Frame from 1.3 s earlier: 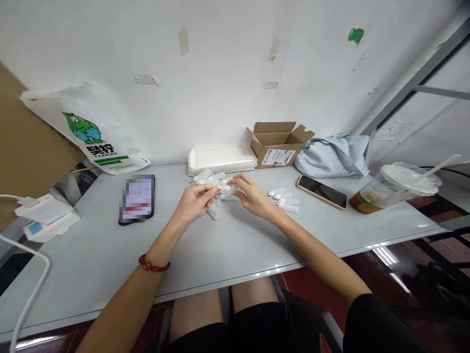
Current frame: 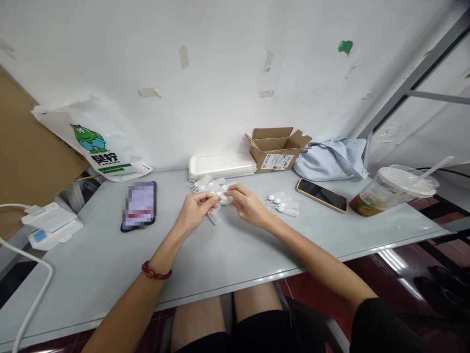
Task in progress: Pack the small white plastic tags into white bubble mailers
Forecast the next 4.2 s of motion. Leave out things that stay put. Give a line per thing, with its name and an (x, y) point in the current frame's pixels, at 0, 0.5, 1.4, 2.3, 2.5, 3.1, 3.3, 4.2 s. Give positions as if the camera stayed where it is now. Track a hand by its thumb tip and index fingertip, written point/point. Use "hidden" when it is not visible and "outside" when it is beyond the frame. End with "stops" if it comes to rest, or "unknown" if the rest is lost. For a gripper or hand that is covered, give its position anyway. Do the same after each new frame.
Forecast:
small white plastic tag: hidden hidden hidden hidden (271, 195) (233, 193) (230, 194) (226, 197)
left hand: (220, 198)/(220, 202) (219, 197)/(218, 202) (198, 185)/(197, 186) (196, 189)/(197, 183) (197, 190)/(199, 184) (220, 195)/(222, 193) (221, 194)/(221, 198) (221, 195)/(219, 192)
right hand: (232, 199)/(223, 197) (229, 198)/(221, 195) (247, 188)/(239, 182) (280, 194)/(269, 192) (272, 196)/(265, 193) (236, 193)/(230, 195) (235, 193)/(229, 195) (232, 196)/(225, 198)

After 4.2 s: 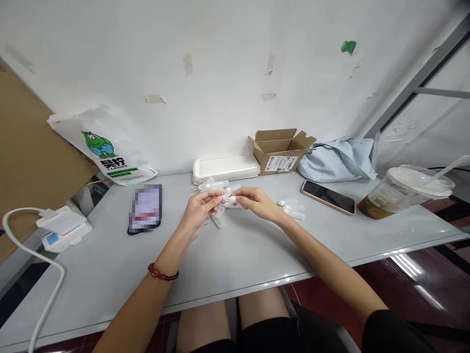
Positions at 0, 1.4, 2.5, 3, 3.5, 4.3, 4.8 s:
small white plastic tag: hidden hidden hidden (285, 201) (251, 190) (230, 198) (229, 200)
left hand: (225, 198)/(224, 195) (225, 197)/(225, 200) (206, 191)/(205, 195) (201, 191)/(200, 188) (219, 200)/(220, 195) (224, 197)/(224, 200) (225, 197)/(225, 200)
right hand: (237, 199)/(230, 201) (239, 198)/(234, 203) (277, 181)/(273, 183) (291, 204)/(284, 200) (250, 192)/(247, 190) (236, 195)/(235, 202) (236, 197)/(234, 201)

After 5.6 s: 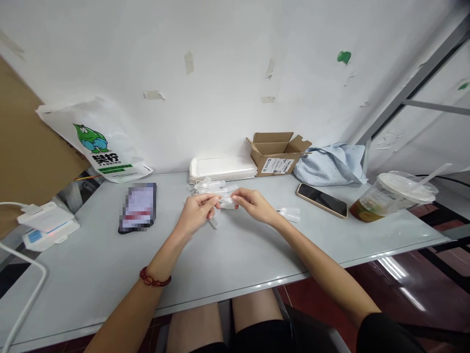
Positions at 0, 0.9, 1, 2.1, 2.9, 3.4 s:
small white plastic tag: hidden hidden hidden (258, 192) (228, 203) (226, 205)
left hand: (222, 197)/(223, 200) (208, 194)/(207, 196) (197, 188)/(195, 190) (208, 193)/(210, 192) (224, 198)/(221, 205) (222, 197)/(220, 206)
right hand: (233, 196)/(232, 203) (239, 199)/(240, 196) (251, 195)/(252, 191) (258, 194)/(254, 193) (234, 200)/(229, 202) (231, 202)/(226, 204)

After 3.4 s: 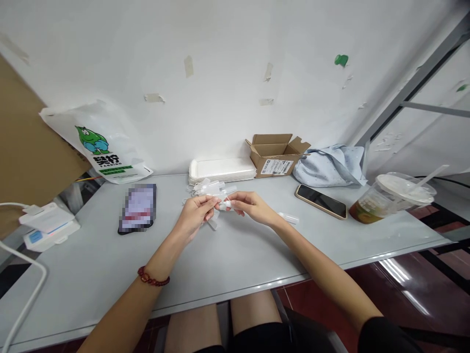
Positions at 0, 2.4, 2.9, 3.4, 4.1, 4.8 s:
small white plastic tag: (225, 205) (215, 199) hidden hidden hidden hidden
small white plastic tag: (289, 219) (289, 219) (289, 219) (289, 219) (238, 197) (227, 199)
left hand: (221, 197)/(219, 207) (205, 191)/(205, 195) (200, 188)/(200, 191) (201, 189)/(201, 191) (213, 195)/(214, 195) (216, 197)/(215, 197)

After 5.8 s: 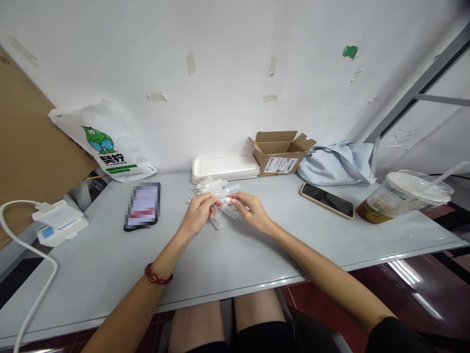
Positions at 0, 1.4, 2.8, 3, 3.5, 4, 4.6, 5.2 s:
black phone in beige case: (327, 201) (327, 201) (322, 197) (321, 197) (308, 191) (313, 194) stops
white bubble mailer: (225, 166) (225, 166) (225, 166) (225, 166) (225, 166) (225, 166) (222, 164) (216, 179)
left hand: (217, 198)/(220, 207) (218, 200)/(221, 208) (209, 192)/(210, 198) (210, 193)/(212, 199) (212, 193)/(213, 199) (210, 193)/(213, 197) (204, 189)/(206, 196) (194, 183)/(193, 186)
right hand: (231, 199)/(224, 201) (230, 201)/(224, 204) (321, 205)/(327, 188) (317, 204)/(326, 186) (302, 195)/(315, 179) (245, 176)/(238, 168) (244, 165)/(241, 168) (241, 186)/(235, 190)

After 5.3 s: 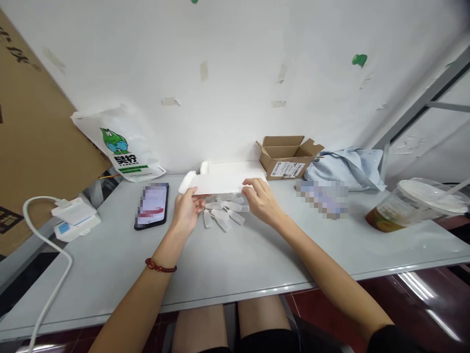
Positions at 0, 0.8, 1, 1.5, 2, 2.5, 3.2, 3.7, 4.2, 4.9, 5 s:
white bubble mailer: (224, 182) (255, 197) (254, 196) (270, 185) (272, 188) (270, 193) (272, 188) (271, 191) (265, 195) (272, 192) (272, 192)
small white plastic tag: hidden hidden hidden hidden hidden hidden hidden (211, 185) (223, 194) hidden hidden
left hand: (202, 187)/(199, 188) (219, 189)/(216, 204) (217, 188)/(215, 200) (203, 191)/(202, 190) (210, 193)/(209, 194) (212, 189)/(211, 189) (201, 193)/(208, 190) (201, 192)/(206, 180) (220, 198)/(224, 187) (202, 195)/(208, 191) (202, 193)/(205, 188)
right hand: (245, 192)/(240, 193) (237, 212)/(235, 181) (238, 208)/(235, 183) (256, 189)/(253, 174) (260, 193)/(252, 177) (255, 195)/(245, 183) (255, 192)/(250, 177) (254, 195)/(247, 182) (250, 200)/(241, 187) (256, 193)/(249, 179) (255, 193)/(248, 180)

